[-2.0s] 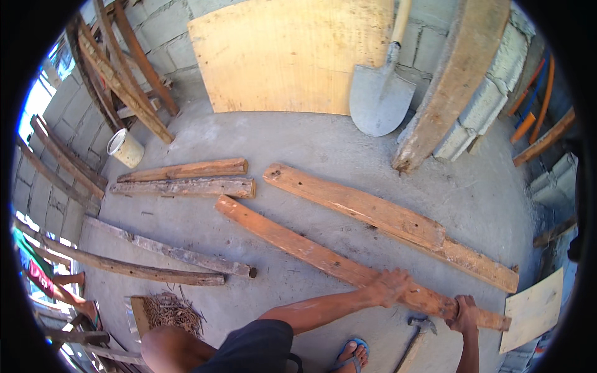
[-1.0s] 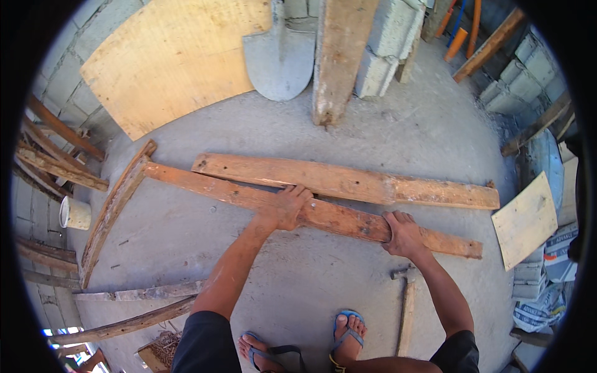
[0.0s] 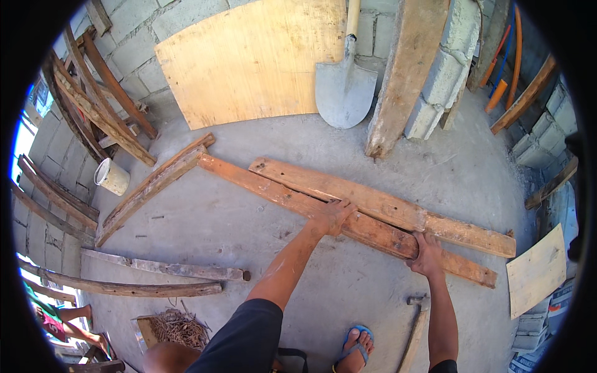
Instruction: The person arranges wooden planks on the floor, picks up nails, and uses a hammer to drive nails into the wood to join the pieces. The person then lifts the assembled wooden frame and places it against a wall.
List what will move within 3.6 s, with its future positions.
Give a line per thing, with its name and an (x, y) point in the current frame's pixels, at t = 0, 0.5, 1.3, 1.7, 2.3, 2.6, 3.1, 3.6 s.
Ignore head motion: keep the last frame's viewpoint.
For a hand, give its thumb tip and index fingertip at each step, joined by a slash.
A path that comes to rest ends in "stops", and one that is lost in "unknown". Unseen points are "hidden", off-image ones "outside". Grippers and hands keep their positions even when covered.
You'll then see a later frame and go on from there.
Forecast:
long orange-brown wooden plank: (306, 205) (309, 207) (307, 206) (309, 206) (289, 198) (283, 199) (264, 204) (264, 204)
short reddish-brown wooden plank: (453, 264) (453, 264) (453, 264) (453, 264) (382, 270) (349, 270) (302, 267) (239, 249)
left hand: (342, 229)/(352, 210) (339, 229)/(349, 209) (342, 229)/(352, 209) (346, 231)/(355, 208) (347, 228)/(358, 203) (345, 242)/(352, 221) (244, 273)/(258, 246) (178, 225)/(170, 216)
right hand: (408, 262)/(414, 234) (405, 262)/(413, 235) (407, 261)/(415, 233) (411, 259)/(419, 231) (414, 249)/(418, 231) (408, 256)/(416, 237) unknown

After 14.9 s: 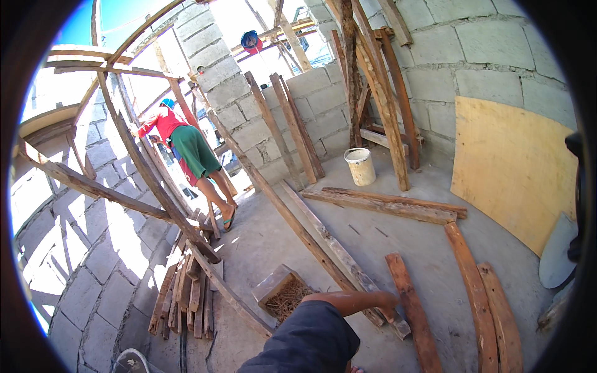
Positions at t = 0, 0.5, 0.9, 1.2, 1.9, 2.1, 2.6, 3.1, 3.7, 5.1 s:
left hand: (389, 323)/(389, 308) (388, 322)/(387, 308) (389, 323)/(387, 308) (388, 323)/(385, 309) (387, 322)/(388, 308) (388, 322)/(387, 309) (388, 322)/(385, 309) (390, 322)/(389, 308) (389, 323)/(387, 310) (381, 309)/(388, 304)

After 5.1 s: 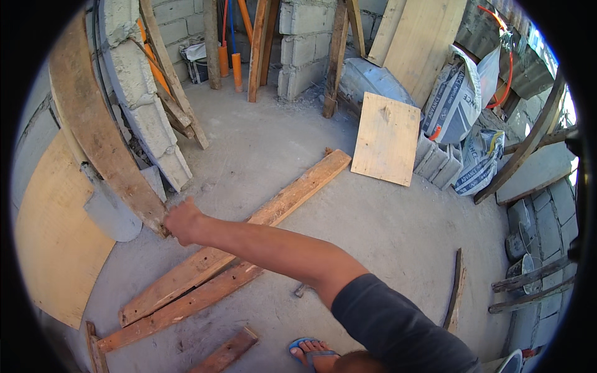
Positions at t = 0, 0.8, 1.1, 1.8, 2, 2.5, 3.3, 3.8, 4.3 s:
right hand: (185, 239)/(180, 227) (268, 289)/(259, 283) (308, 284)/(299, 274) (288, 319)/(285, 315) (290, 326)/(286, 323) (286, 330)/(281, 328) (271, 332)/(260, 317) (275, 337)/(250, 325) (278, 339)/(251, 327)

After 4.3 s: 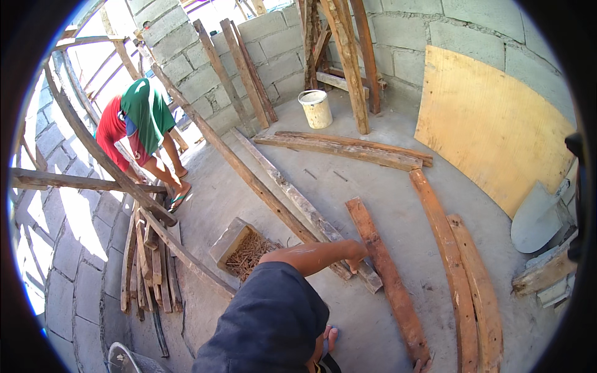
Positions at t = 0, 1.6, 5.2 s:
left hand: (352, 274)/(352, 263) (333, 260)/(339, 243) unknown
right hand: outside/(421, 361) (385, 370)/(408, 349) (394, 329)/(406, 312)

